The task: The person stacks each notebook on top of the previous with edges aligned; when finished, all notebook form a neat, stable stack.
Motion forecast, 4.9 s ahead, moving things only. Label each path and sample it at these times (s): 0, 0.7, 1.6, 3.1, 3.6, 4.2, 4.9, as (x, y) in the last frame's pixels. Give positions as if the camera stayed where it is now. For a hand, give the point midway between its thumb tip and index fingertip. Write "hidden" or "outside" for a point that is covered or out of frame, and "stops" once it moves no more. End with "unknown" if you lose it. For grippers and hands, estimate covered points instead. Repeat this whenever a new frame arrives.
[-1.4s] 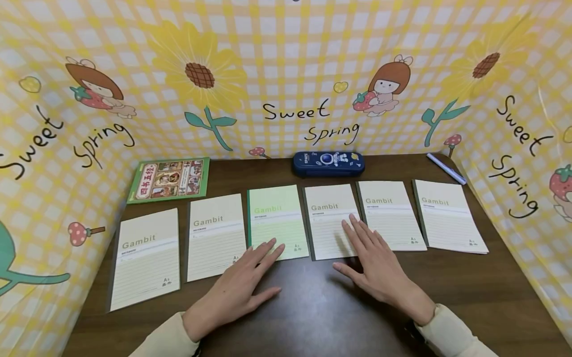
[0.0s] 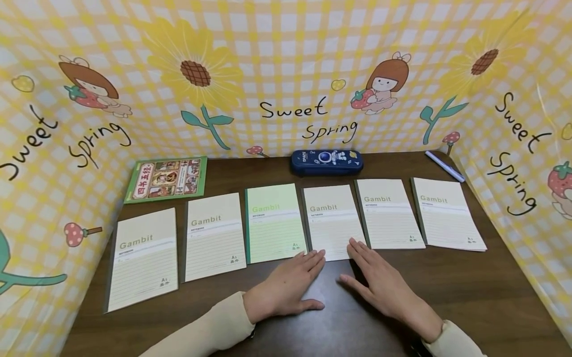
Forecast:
cream Gambit notebook: (333, 221) (336, 233) (337, 234) (338, 230) (330, 225) (305, 220) (281, 221)
left hand: (315, 279) (317, 294) (300, 258) (301, 252) (293, 250) (269, 250) (245, 251)
right hand: (334, 258) (335, 274) (362, 256) (361, 255) (353, 252) (329, 246) (303, 246)

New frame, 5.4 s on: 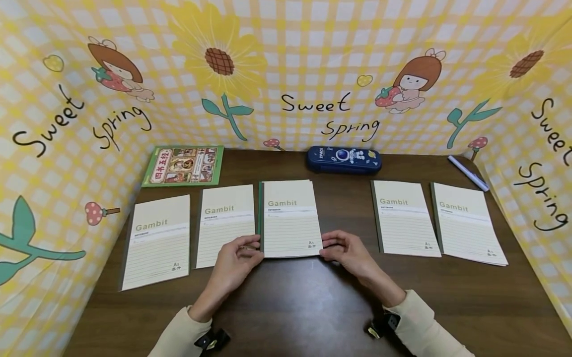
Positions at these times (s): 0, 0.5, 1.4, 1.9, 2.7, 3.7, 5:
cream Gambit notebook: (225, 224) (225, 224) (225, 224) (225, 224) (225, 224) (225, 225) (223, 242)
left hand: (254, 244) (254, 245) (254, 243) (254, 242) (247, 244) (217, 259) (218, 282)
right hand: (310, 245) (305, 246) (304, 245) (304, 245) (294, 237) (234, 275) (234, 297)

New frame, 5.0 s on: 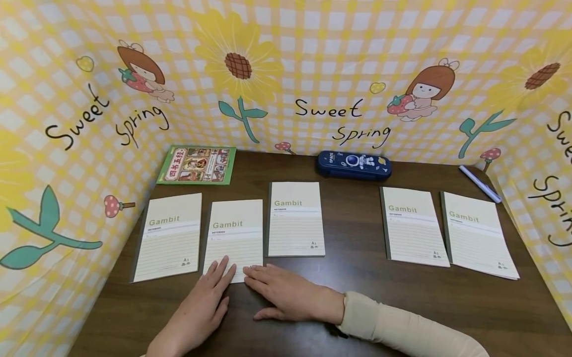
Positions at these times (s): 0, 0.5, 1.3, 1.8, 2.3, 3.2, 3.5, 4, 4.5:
cream Gambit notebook: (232, 240) (233, 240) (233, 241) (232, 240) (232, 241) (232, 239) (232, 239) (237, 233) (254, 227)
left hand: (225, 279) (220, 268) (187, 262) (190, 264) (190, 267) (192, 268) (192, 269) (197, 265) (215, 258)
right hand: (240, 295) (238, 289) (257, 267) (261, 267) (259, 267) (253, 265) (253, 263) (259, 260) (275, 256)

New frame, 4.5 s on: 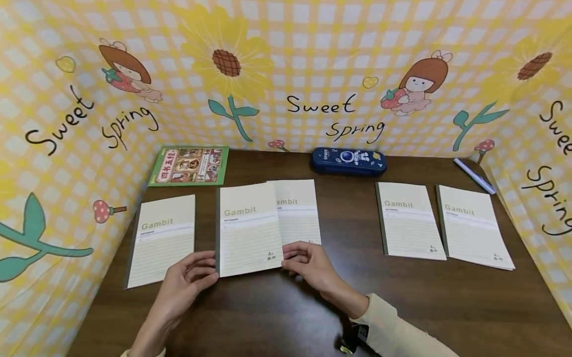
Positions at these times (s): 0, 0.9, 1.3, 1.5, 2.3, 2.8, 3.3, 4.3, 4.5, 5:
cream Gambit notebook: (249, 228) (280, 218) (289, 216) stops
left hand: (210, 261) (241, 247) (251, 243) (253, 242) (255, 243) (256, 243) (256, 243) (257, 242) (256, 241) (245, 241)
right hand: (271, 256) (301, 246) (309, 243) (311, 243) (310, 243) (308, 245) (308, 245) (307, 245) (306, 244) (295, 232)

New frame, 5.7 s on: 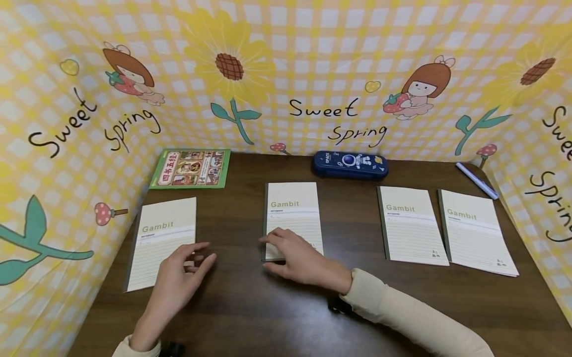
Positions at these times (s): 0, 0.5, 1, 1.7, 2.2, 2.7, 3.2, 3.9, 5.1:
cream Gambit notebook: (163, 242) (163, 242) (164, 240) (166, 241) (176, 241) (187, 241) (190, 241) (193, 241) (196, 246)
left hand: (206, 248) (177, 253) (160, 263) (168, 273) (187, 281) (208, 285) (213, 286) (179, 263) (153, 262)
right hand: (252, 251) (219, 269) (188, 286) (179, 289) (191, 285) (210, 276) unknown

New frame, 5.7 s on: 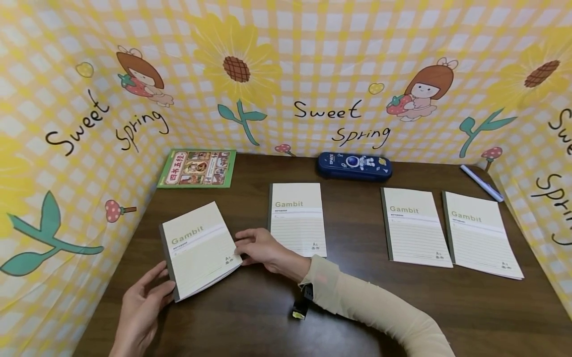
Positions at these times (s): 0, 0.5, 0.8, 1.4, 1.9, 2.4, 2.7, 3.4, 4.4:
cream Gambit notebook: (200, 250) (205, 250) (211, 244) (238, 235) (258, 230) (278, 225) (289, 222) (297, 219) (297, 220)
left hand: (164, 269) (167, 268) (174, 263) (199, 250) (220, 241) (240, 233) (250, 230) (260, 226) (261, 225)
right hand: (225, 244) (227, 245) (234, 243) (257, 237) (278, 236) (296, 233) (305, 232) (313, 232) (312, 233)

